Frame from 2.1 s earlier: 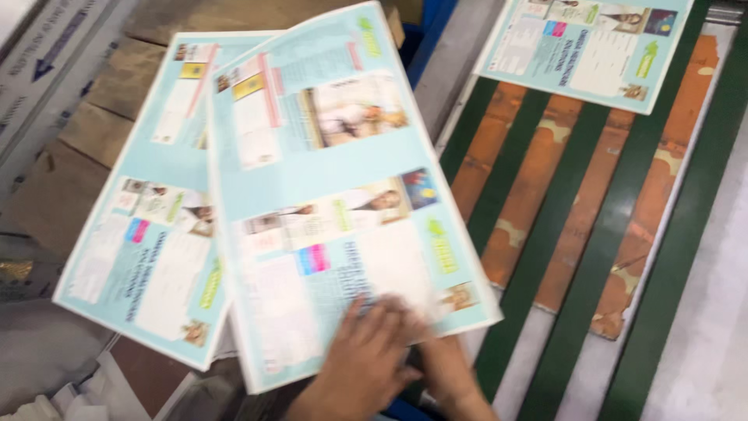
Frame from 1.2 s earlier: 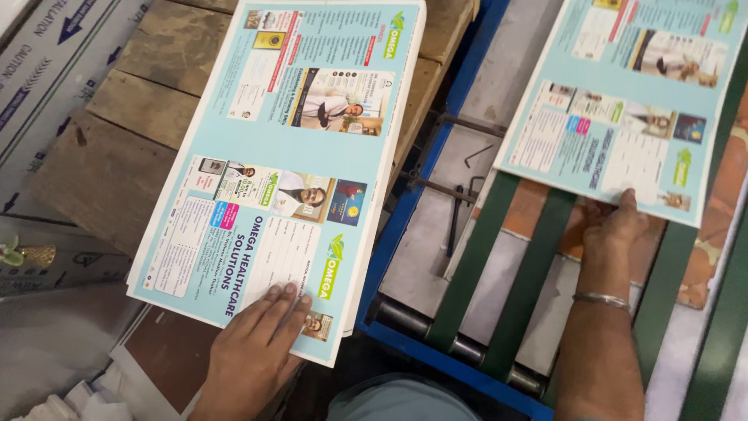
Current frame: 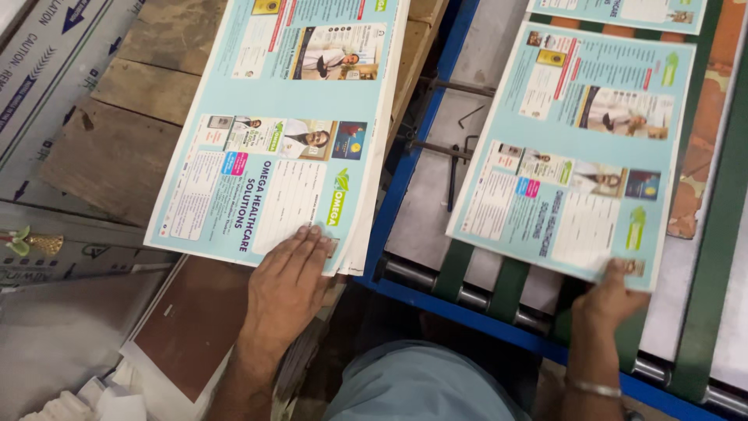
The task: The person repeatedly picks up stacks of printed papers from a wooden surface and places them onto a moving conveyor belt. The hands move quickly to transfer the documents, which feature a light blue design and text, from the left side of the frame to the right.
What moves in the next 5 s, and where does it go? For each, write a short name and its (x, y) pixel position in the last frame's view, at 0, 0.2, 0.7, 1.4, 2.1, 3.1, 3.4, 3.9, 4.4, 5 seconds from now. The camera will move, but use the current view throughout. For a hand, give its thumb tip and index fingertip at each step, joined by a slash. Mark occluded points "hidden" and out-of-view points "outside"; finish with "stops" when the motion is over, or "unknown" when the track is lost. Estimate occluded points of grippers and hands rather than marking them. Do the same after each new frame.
light blue printed sheet: (575, 150) (590, 114) (603, 64) (603, 64) hidden hidden hidden hidden hidden hidden
light blue printed sheet: (286, 111) (285, 112) (282, 116) (582, 168) (572, 143) (614, 41) (614, 41) (614, 41) hidden hidden
light blue printed sheet: hidden hidden (323, 245) (323, 245) (268, 117) (574, 172) (552, 228) (576, 181) (606, 119) (606, 119)
light blue printed sheet: hidden hidden hidden hidden hidden (274, 107) (274, 107) (278, 110) (270, 103) (492, 141)
left hand: (327, 269)/(324, 241) (326, 275)/(327, 245) (278, 248)/(282, 222) (335, 270)/(328, 230) (329, 276)/(323, 242) (336, 251)/(327, 210) (333, 255)/(326, 216) (326, 254)/(327, 220) (258, 213)/(265, 184) (371, 279)/(350, 225)
right hand: (616, 261)/(635, 258) (631, 212)/(644, 203) (570, 245)/(558, 239) (616, 297)/(630, 292) (586, 262)/(580, 254) (629, 294)/(642, 282) (603, 349)/(612, 336) (614, 277)/(619, 267) (558, 293)/(544, 282) (575, 276)/(583, 263)

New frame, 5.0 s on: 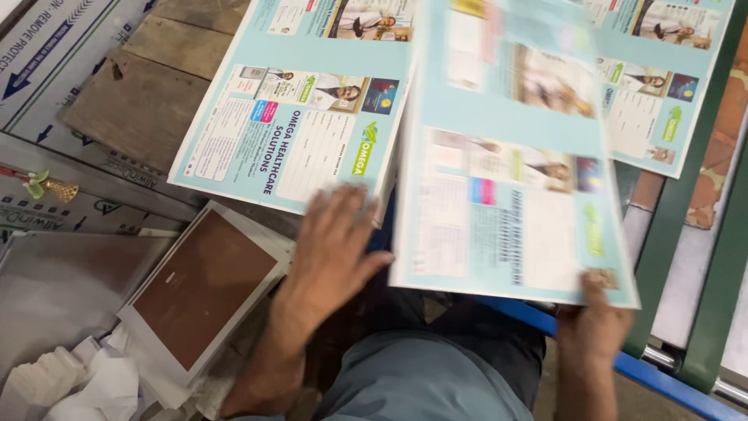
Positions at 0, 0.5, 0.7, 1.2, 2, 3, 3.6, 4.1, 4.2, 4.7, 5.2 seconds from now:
light blue printed sheet: (512, 134) (576, 217) (582, 196) (593, 134) (593, 134) (593, 134) hidden hidden hidden hidden hidden
light blue printed sheet: (304, 82) (304, 82) (313, 88) (308, 90) (525, 134) (595, 169) (650, 26) stops
light blue printed sheet: hidden hidden hidden hidden (308, 83) (311, 83) (302, 77) (514, 131) (573, 150) (572, 222) (594, 157)
left hand: (389, 254)/(373, 200) (344, 227)/(351, 198) (343, 230)/(348, 199) (332, 240)/(345, 204) (379, 242)/(364, 193) (349, 222)/(350, 192) (325, 174)/(330, 152) (397, 256)/(385, 205) (360, 231)/(356, 187) (347, 219)/(355, 191) (346, 226)/(350, 197)
right hand: (586, 271)/(594, 259) (606, 350)/(629, 336) (607, 321)/(628, 309) (584, 281)/(571, 272) (594, 284)/(599, 276) (626, 298)/(630, 286) (541, 286)/(525, 271) (586, 276)/(596, 263) (619, 288)/(640, 282) (595, 359)/(609, 349) (625, 280)/(631, 268)

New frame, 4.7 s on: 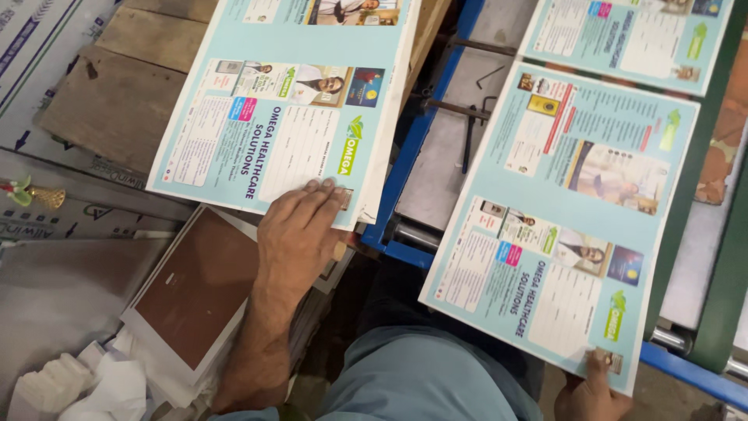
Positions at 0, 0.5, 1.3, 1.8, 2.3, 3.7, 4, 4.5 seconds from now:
light blue printed sheet: (567, 213) (589, 144) (630, 26) (630, 26) (630, 26) hidden hidden hidden
light blue printed sheet: (286, 82) (287, 81) (371, 125) (596, 179) (575, 186) (663, 25) stops
light blue printed sheet: hidden hidden (209, 114) (209, 114) (286, 77) (560, 137) (597, 206) (578, 174)
left hand: (333, 222)/(339, 193) (332, 228)/(334, 199) (471, 311)/(468, 254) (345, 220)/(342, 180) (337, 220)/(338, 189) (356, 235)/(346, 189) (339, 218)/(340, 185) (341, 218)/(334, 194)
right hand: (592, 350)/(606, 339) (621, 270)/(627, 257) (485, 268)/(470, 249) (640, 313)/(647, 302) (611, 329)/(617, 320) (616, 291)/(628, 280) (616, 347)/(632, 333) (618, 306)/(631, 291)

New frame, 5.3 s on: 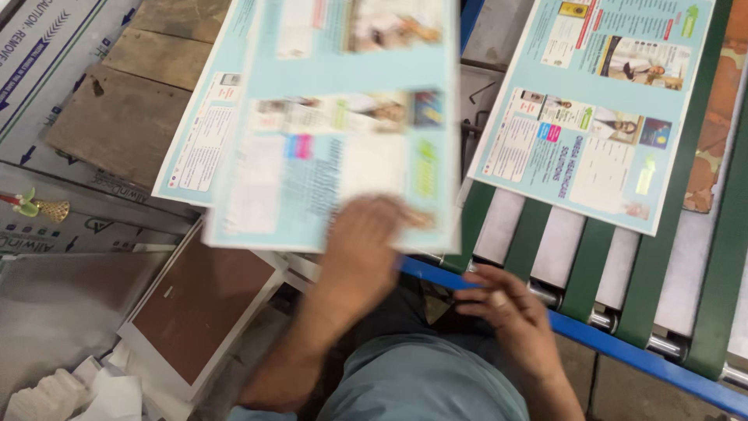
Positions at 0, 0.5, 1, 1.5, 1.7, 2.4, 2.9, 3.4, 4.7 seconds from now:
light blue printed sheet: (345, 94) (570, 140) (565, 209) (585, 154) (617, 55) (617, 55) (617, 55) (617, 55) hidden
light blue printed sheet: (201, 129) (201, 129) (201, 129) (292, 90) (287, 92) (442, 112) (575, 211) (576, 182) (631, 1)
light blue printed sheet: hidden hidden hidden hidden hidden (257, 99) (257, 99) (296, 85) (562, 152)
left hand: (391, 254)/(399, 220) (357, 240)/(356, 193) (344, 233)/(337, 193) (331, 224)/(335, 197) (325, 233)/(333, 198) (421, 290)/(416, 234) (348, 219)/(346, 183) (337, 220)/(340, 193) (348, 224)/(353, 176)
right hand: (497, 293)/(484, 269) (604, 291)/(626, 276) (588, 355)/(605, 344) (609, 287)/(605, 277) (576, 292)/(562, 283) (544, 266)/(535, 271) (617, 351)/(628, 335) (619, 316)/(627, 307) (625, 298)/(636, 286)

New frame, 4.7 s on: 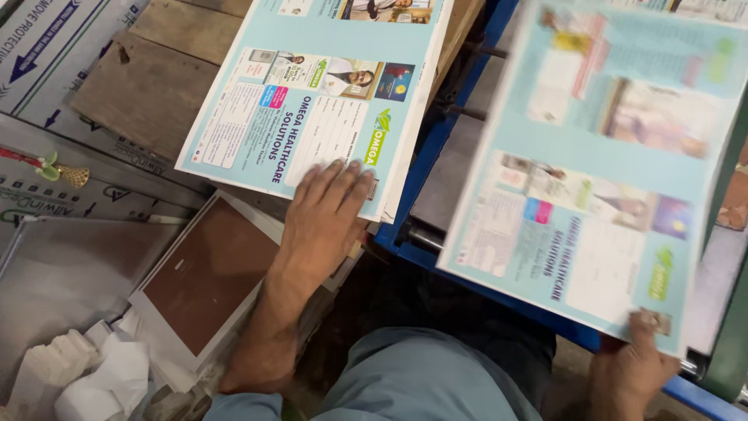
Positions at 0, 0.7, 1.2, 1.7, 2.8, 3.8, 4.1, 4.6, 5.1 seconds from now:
light blue printed sheet: (596, 164) (606, 202) (650, 116) (650, 116) (650, 116) hidden hidden hidden hidden
light blue printed sheet: (318, 76) (324, 77) (316, 68) (422, 114) (593, 201) (712, 67) stops
light blue printed sheet: hidden hidden hidden (249, 89) (325, 69) (452, 93) (571, 141) (586, 224) (612, 172)
left hand: (362, 222)/(370, 173) (354, 221)/(364, 187) (344, 224)/(357, 188) (478, 326)/(479, 268) (347, 214)/(350, 188) (482, 329)/(488, 267) (374, 225)/(376, 178) (362, 213)/(369, 187) (361, 218)/(368, 191)
right hand: (639, 313)/(651, 301) (612, 342)/(626, 330) (578, 303)/(565, 290) (492, 283)/(479, 263) (623, 347)/(635, 334) (509, 273)/(500, 255) (623, 292)/(631, 281) (606, 364)/(619, 353) (629, 308)/(636, 297)

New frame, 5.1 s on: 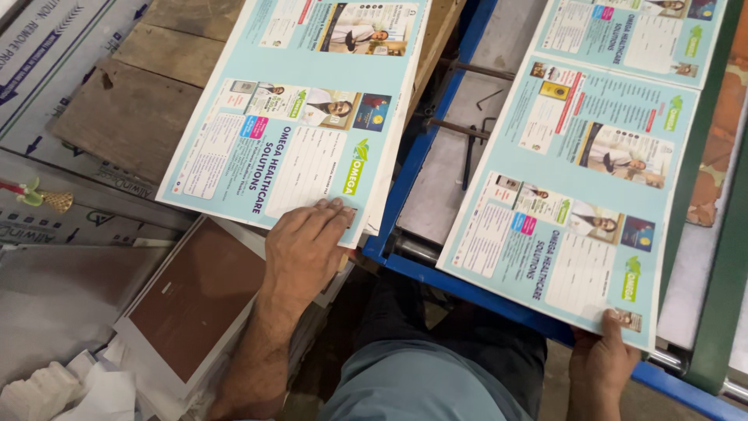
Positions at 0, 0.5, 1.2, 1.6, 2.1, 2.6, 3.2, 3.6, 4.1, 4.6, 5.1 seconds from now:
light blue printed sheet: (579, 187) (617, 43) (617, 43) (617, 43) (617, 43) (617, 43) hidden hidden hidden hidden hidden
light blue printed sheet: (298, 96) (299, 93) (577, 178) (566, 235) (584, 183) (618, 33) (618, 33) (618, 33) (618, 33) (618, 33) hidden
light blue printed sheet: hidden hidden (296, 87) (296, 87) (302, 88) (298, 85) (469, 125) (581, 216) (572, 194) (593, 121) (593, 121)
light blue printed sheet: hidden hidden hidden hidden hidden (290, 92) (290, 92) (290, 92) (290, 92) (282, 95) (418, 127)
left hand: (343, 238)/(348, 211) (328, 226)/(337, 201) (358, 224)/(352, 182) (348, 223)/(352, 193) (349, 228)/(350, 194) (295, 190)/(310, 163) (418, 282)/(410, 227) (352, 229)/(357, 191) (352, 230)/(355, 196) (300, 203)/(316, 174) (463, 320)/(457, 259)
right hand: (611, 313)/(617, 302) (524, 298)/(511, 282) (622, 314)/(646, 302) (593, 376)/(608, 362) (616, 306)/(628, 295) (556, 304)/(541, 291) (552, 277)/(552, 275) (613, 358)/(633, 343) (606, 323)/(622, 310) (551, 305)/(539, 293) (504, 281)/(500, 264)

